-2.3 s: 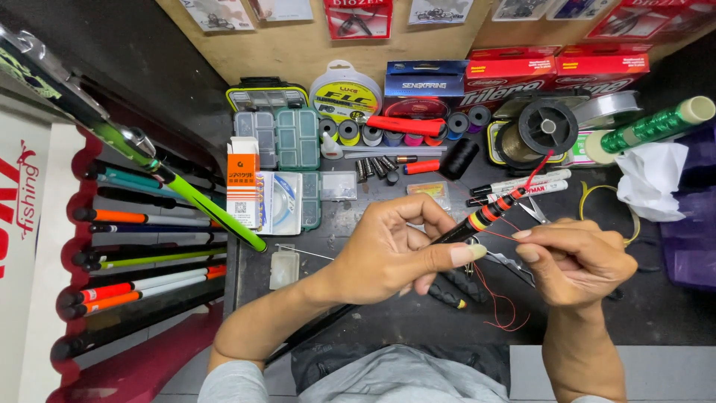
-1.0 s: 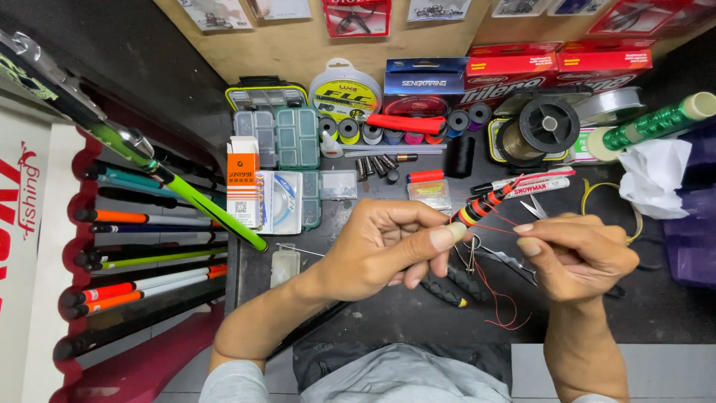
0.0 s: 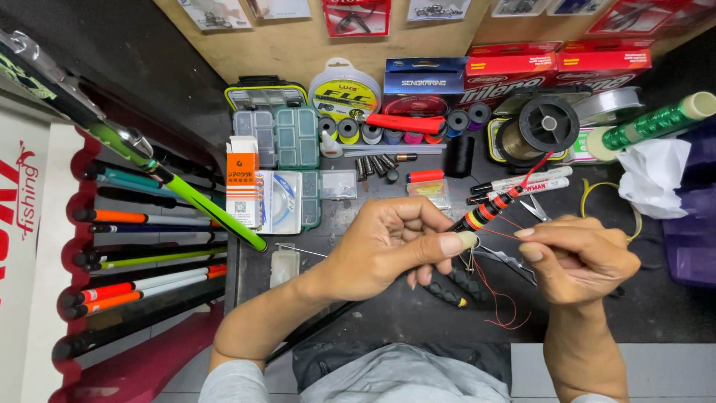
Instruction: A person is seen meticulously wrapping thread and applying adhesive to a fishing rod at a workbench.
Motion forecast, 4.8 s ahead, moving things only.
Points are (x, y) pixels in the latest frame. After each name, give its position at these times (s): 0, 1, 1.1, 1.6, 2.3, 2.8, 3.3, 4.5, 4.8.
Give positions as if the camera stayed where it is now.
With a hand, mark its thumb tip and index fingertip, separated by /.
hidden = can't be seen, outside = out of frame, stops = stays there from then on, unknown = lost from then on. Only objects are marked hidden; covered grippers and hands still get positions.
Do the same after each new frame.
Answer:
black telescopic fishing rod with orange bands: (453, 229) (441, 260) (439, 262) (436, 271) (427, 243) (422, 258) (400, 257) (395, 263) (391, 263)
left hand: (457, 244)/(451, 243) (478, 261)/(472, 220) (478, 256)/(475, 221) (471, 242)/(483, 221) (461, 214)/(471, 192) (453, 227)/(468, 207) (423, 235)/(428, 215) (418, 245)/(419, 225) (414, 244)/(415, 224)
right hand: (525, 242)/(530, 232) (521, 243)/(527, 234) (521, 243)/(527, 233) (517, 242)/(524, 233) (502, 219)/(502, 213) (494, 208)/(472, 204) (512, 214)/(435, 203) (445, 222)/(441, 213) (441, 236)/(434, 235)

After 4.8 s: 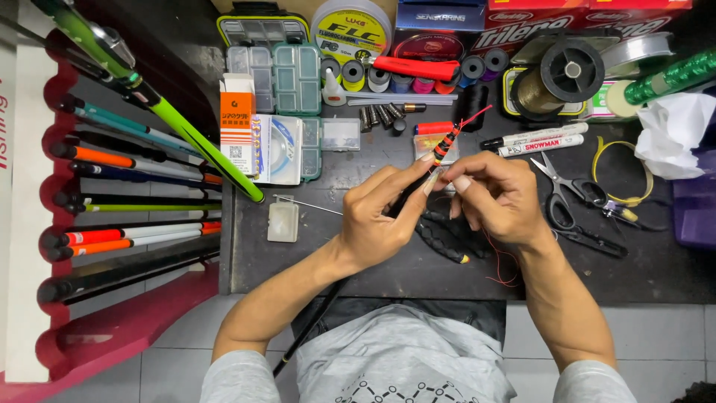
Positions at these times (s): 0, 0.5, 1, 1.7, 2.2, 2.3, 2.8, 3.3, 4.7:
black telescopic fishing rod with orange bands: (399, 203) (398, 204) (396, 205) (393, 203) (392, 203) (392, 203) (396, 209) (396, 209) (401, 218)
left hand: (425, 184)/(429, 159) (427, 181)/(434, 158) (423, 183)/(432, 161) (420, 179)/(428, 155) (420, 178)/(426, 155) (420, 178)/(427, 155) (421, 181)/(432, 161) (428, 183)/(435, 160) (434, 187)/(437, 196)
right hand: (453, 178)/(446, 177) (465, 174)/(464, 178) (457, 164)/(442, 156) (471, 165)/(436, 183) (458, 150)/(444, 147) (456, 148)/(448, 147) (467, 157)/(461, 153) (464, 177)/(468, 118) (477, 182)/(464, 116)

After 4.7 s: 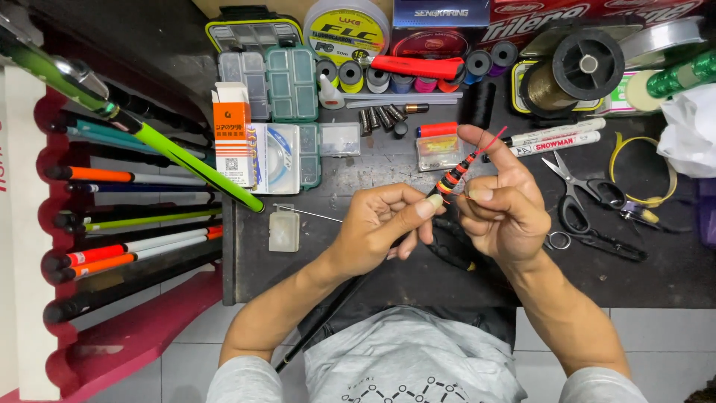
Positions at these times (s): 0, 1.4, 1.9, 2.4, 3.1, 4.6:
black telescopic fishing rod with orange bands: (399, 237) (394, 238) (392, 237) (384, 239) (391, 246) (381, 227)
left hand: (432, 205)/(437, 213) (428, 203)/(436, 209) (423, 195)/(434, 220) (424, 197)/(432, 222) (428, 203)/(438, 228) (408, 187)/(421, 218)
right hand: (480, 198)/(466, 125) (472, 199)/(460, 132) (454, 202)/(440, 143) (548, 261)/(473, 145) (555, 288)/(493, 155) (448, 159)/(457, 142)

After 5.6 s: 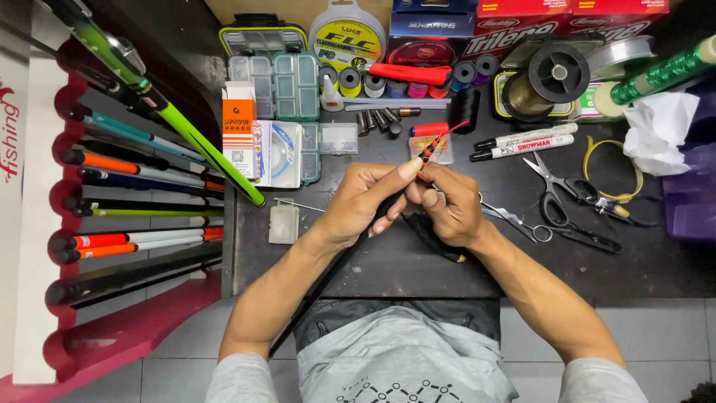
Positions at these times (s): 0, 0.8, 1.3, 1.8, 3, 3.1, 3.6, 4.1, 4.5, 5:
black telescopic fishing rod with orange bands: (385, 207) (390, 201) (388, 197) (381, 200) (381, 201) (392, 188) (395, 182) (397, 182) (397, 181) (385, 209)
left hand: (410, 166)/(420, 197) (410, 167)/(421, 199) (407, 164)/(417, 196) (404, 162)/(416, 195) (409, 182)/(413, 191) (417, 199)/(407, 188) (407, 186)/(397, 189) (411, 189)/(412, 183) (415, 190)/(402, 182) (414, 184)/(417, 189)
right hand: (429, 189)/(413, 184) (444, 178)/(421, 174) (444, 182)/(439, 185) (449, 186)/(457, 201) (451, 186)/(466, 206) (456, 185)/(469, 205) (459, 182)/(472, 201) (461, 183)/(473, 201) (461, 185)/(474, 204) (460, 179)/(472, 199)

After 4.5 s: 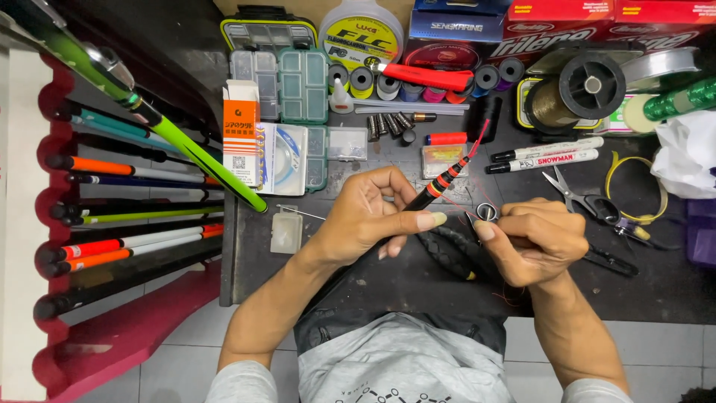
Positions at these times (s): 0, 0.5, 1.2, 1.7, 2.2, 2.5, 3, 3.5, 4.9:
black telescopic fishing rod with orange bands: (412, 208) (397, 237) (405, 235) (408, 236) (404, 235) (406, 234) (408, 232) (406, 230) (401, 227)
left hand: (431, 220)/(417, 208) (431, 214)/(432, 216) (442, 214)/(450, 191) (439, 211)/(453, 192) (434, 208)/(445, 187) (436, 207)/(445, 183) (439, 208)/(448, 184) (436, 206)/(442, 182) (427, 204)/(436, 180)
right hand: (482, 218)/(494, 236) (481, 210)/(492, 231) (480, 208)/(490, 228) (480, 207)/(490, 227) (496, 218)/(459, 193) (502, 214)/(447, 181) (465, 194)/(459, 190) (454, 212)/(428, 217) (493, 176)/(442, 144)

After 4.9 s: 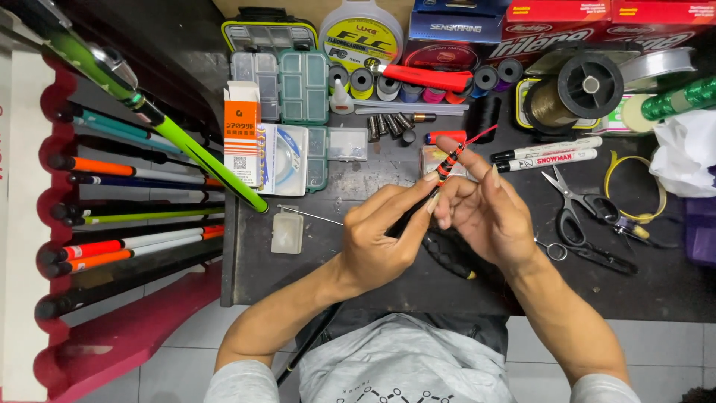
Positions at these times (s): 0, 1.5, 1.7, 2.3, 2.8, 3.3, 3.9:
right hand: (492, 173)/(441, 142) (473, 200)/(485, 139) (479, 202)/(487, 137) (479, 203)/(484, 125) (486, 201)/(485, 122) (488, 200)/(485, 122) (482, 197)/(463, 140)

